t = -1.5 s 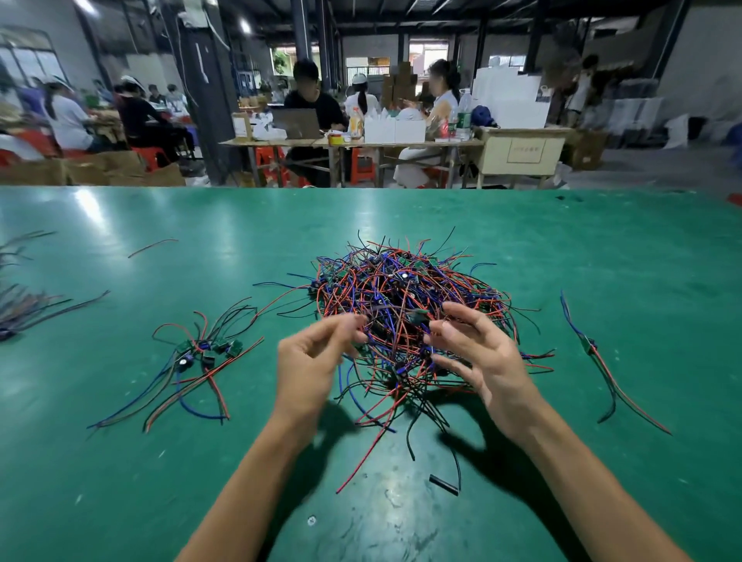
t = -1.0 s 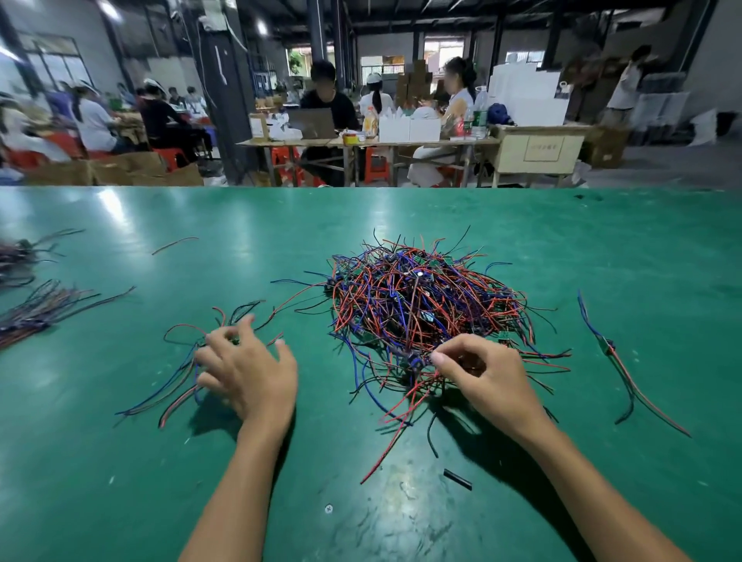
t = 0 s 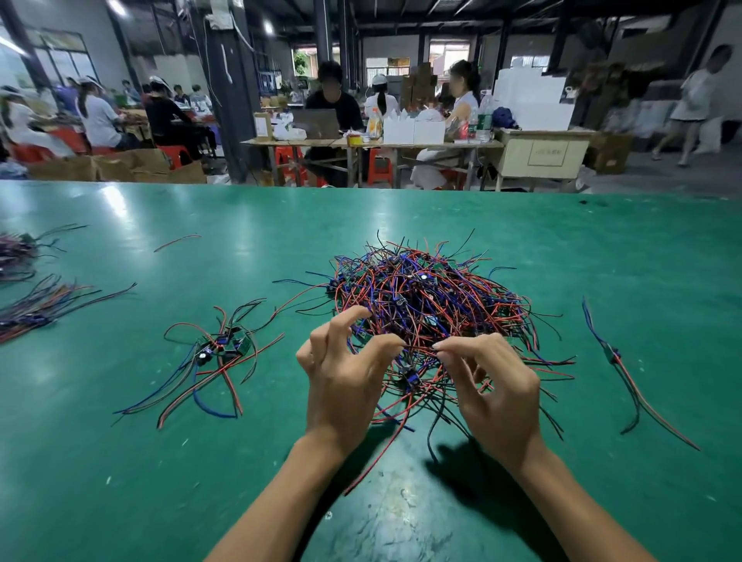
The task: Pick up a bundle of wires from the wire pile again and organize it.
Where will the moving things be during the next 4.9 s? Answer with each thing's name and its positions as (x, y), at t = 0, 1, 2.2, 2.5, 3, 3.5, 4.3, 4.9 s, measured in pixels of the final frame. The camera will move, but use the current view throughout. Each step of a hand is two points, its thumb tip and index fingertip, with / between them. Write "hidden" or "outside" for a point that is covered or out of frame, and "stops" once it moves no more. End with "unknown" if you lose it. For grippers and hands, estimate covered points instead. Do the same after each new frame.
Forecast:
small circuit board with colored wires: (410, 375) (412, 375) (447, 353) (426, 355) (424, 359) (427, 361) (449, 378) (430, 372)
left hand: (390, 344)/(397, 343) (404, 381)/(407, 363) (408, 348)/(345, 285) (413, 358)/(417, 351) (424, 374)/(431, 352) (424, 367)/(428, 377) (448, 389)/(447, 400) (424, 372)/(432, 380)
right hand: (448, 349)/(442, 346) (413, 383)/(416, 351) (447, 344)/(443, 354) (436, 364)/(421, 358) (462, 334)/(440, 325) (436, 352)/(428, 353) (477, 340)/(454, 339) (427, 354)/(416, 365)

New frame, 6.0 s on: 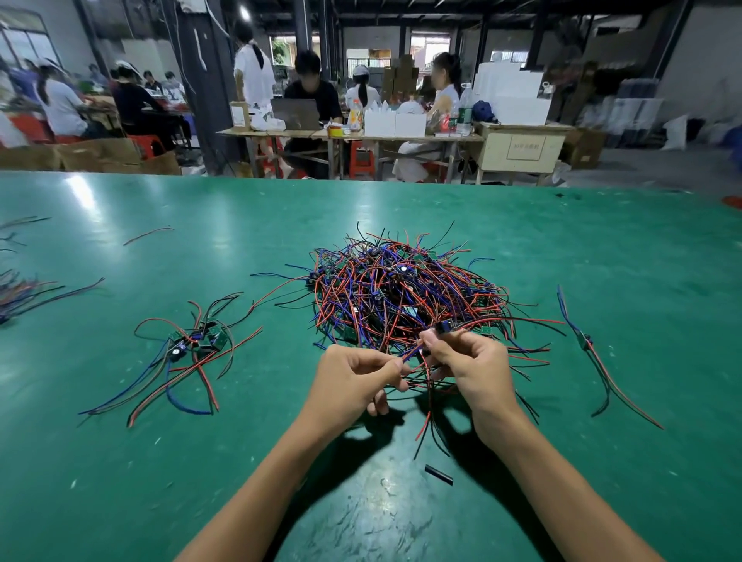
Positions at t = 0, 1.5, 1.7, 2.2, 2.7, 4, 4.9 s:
small circuit board with colored wires: (438, 331) (487, 314) (484, 313) (476, 324) (476, 327) (578, 337) (578, 341)
left hand: (399, 360)/(407, 371) (371, 330)/(377, 345) (368, 329)/(373, 348) (355, 328)/(360, 360) (350, 322)/(360, 361) (362, 334)/(375, 354) (424, 371)/(425, 341)
right hand: (424, 333)/(424, 344) (468, 314)/(473, 305) (467, 313)/(482, 301) (492, 299)/(479, 327) (485, 303)/(484, 333) (619, 332)/(586, 332) (499, 328)/(493, 321)

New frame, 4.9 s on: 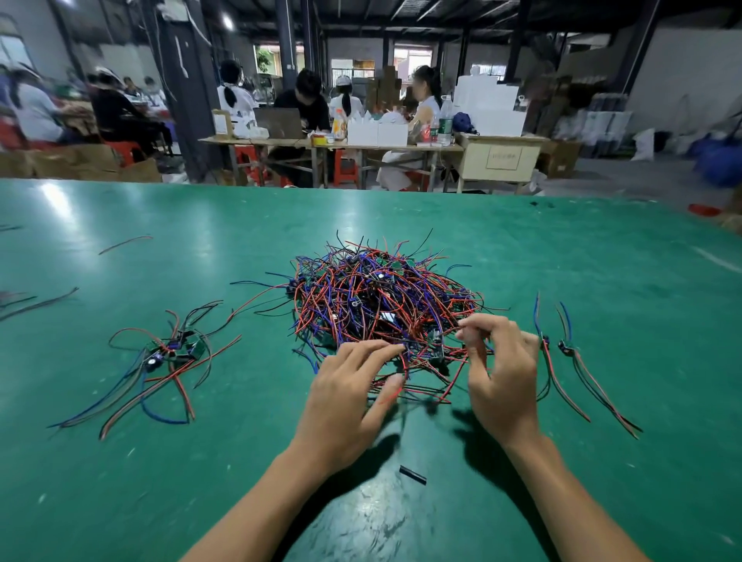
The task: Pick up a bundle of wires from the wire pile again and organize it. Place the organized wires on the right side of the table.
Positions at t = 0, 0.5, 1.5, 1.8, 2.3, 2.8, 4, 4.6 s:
small circuit board with colored wires: (439, 360) (434, 363) (393, 356) (399, 369) (193, 356) (199, 356) stops
small circuit board with colored wires: hidden hidden hidden hidden (393, 360) (394, 377) (396, 372) (366, 327)
left hand: (399, 374)/(401, 345) (415, 386)/(414, 355) (375, 349)/(387, 353) (391, 368)/(396, 369) (201, 356)/(176, 360) (405, 403)/(394, 379) (387, 381)/(393, 383) (358, 353)/(366, 343)
right hand: (470, 332)/(465, 325) (459, 336)/(452, 328) (412, 343)/(398, 329) (422, 342)/(409, 336) (413, 369)/(414, 344) (400, 381)/(396, 374) (408, 354)/(393, 349) (422, 348)/(418, 321)

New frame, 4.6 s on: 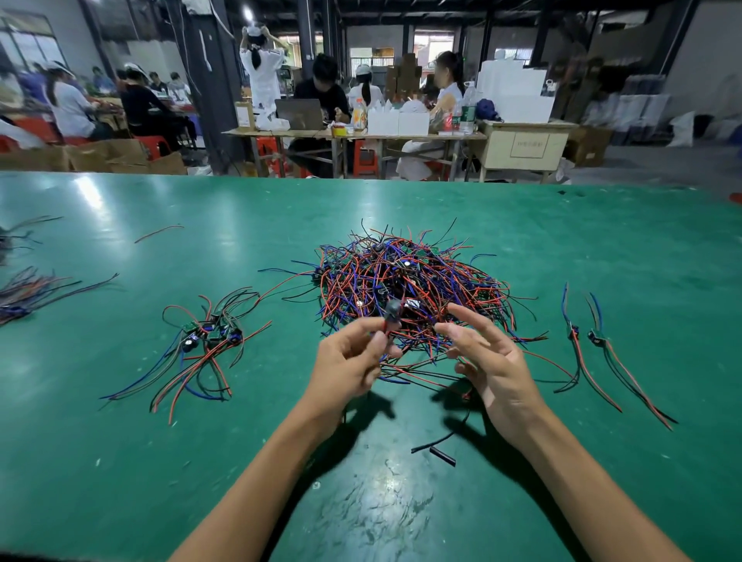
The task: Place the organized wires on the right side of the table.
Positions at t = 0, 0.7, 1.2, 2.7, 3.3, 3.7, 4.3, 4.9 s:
small circuit board with colored wires: (393, 313) (223, 331) hidden hidden hidden hidden hidden hidden
small circuit board with colored wires: hidden (366, 357) (387, 353) (422, 342) (462, 333) (449, 350) (412, 369) (422, 364)
left hand: (386, 337)/(394, 327) (261, 341)/(244, 315) (397, 357)/(396, 331) (412, 352)/(426, 362) (409, 366)/(415, 353) (393, 340)/(405, 348) (426, 366)/(431, 370) (419, 361)/(427, 382)
right hand: (451, 332)/(446, 307) (432, 366)/(428, 350) (442, 346)/(444, 347) (450, 328)/(433, 332) (486, 327)/(481, 322) (461, 327)/(454, 329) (428, 343)/(421, 354) (428, 349)/(413, 362)

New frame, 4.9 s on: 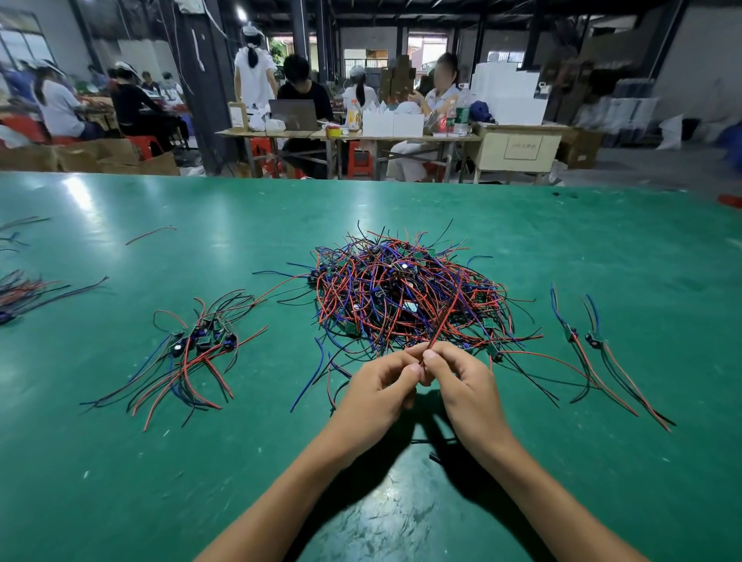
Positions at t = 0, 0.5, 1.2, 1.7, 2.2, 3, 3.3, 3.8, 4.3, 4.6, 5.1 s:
small circuit board with colored wires: (421, 369) (423, 391) (429, 360) (423, 357) (425, 347) (394, 354) (408, 395) (410, 409) (405, 435) (401, 395) (427, 353)
left hand: (417, 366)/(425, 388) (432, 387)/(432, 407) (415, 377)/(423, 373) (414, 373)/(422, 382) (408, 364)/(414, 378) (391, 336)/(401, 345) (417, 376)/(420, 384) (417, 392)/(413, 405) (429, 420)/(410, 422) (414, 376)/(417, 386) (398, 357)/(398, 351)
right hand: (426, 354)/(412, 367) (493, 334)/(476, 331) (455, 331)/(436, 346) (409, 365)/(406, 348) (430, 348)/(428, 332) (418, 376)/(414, 353) (411, 358)/(395, 361) (420, 359)/(402, 364) (463, 340)/(462, 353) (426, 346)/(413, 361) (463, 333)/(458, 333)

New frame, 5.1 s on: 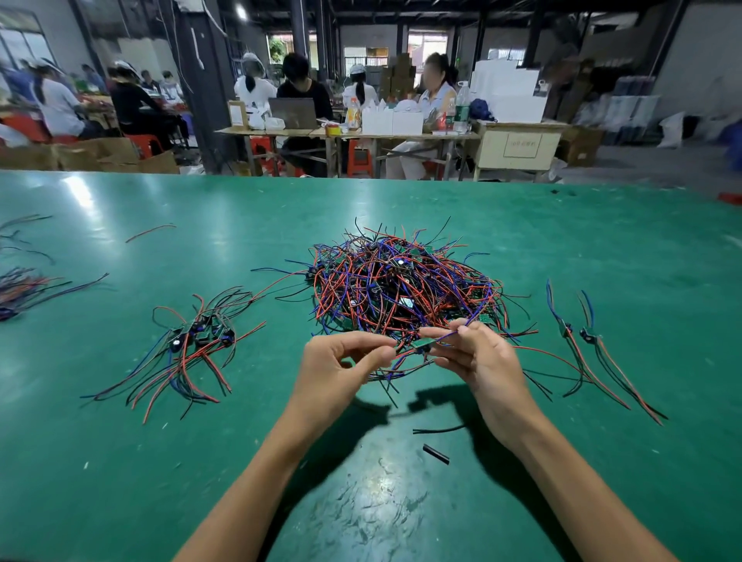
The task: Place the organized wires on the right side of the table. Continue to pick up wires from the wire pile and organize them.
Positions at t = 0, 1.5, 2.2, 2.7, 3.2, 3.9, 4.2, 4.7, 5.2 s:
small circuit board with colored wires: (422, 346) (578, 330) stops
small circuit board with colored wires: hidden (389, 365) (374, 339) (205, 316) (207, 323) stops
small circuit board with colored wires: hidden hidden hidden (414, 372) (430, 341) (400, 345) (428, 367) (416, 365) (417, 375)
left hand: (393, 350)/(393, 344) (392, 350)/(398, 363) (364, 320)/(372, 327) (209, 306)/(191, 308) (424, 367)/(425, 322) (387, 347)/(407, 347) (412, 379)/(421, 369) (412, 354)/(422, 346) (433, 358)/(430, 368)
right hand: (458, 327)/(453, 327) (466, 326)/(467, 315) (426, 363)/(411, 346) (406, 374)/(408, 372) (486, 305)/(482, 308) (441, 341)/(430, 350) (437, 335)/(424, 338) (431, 339)/(415, 330) (426, 344)/(410, 341)

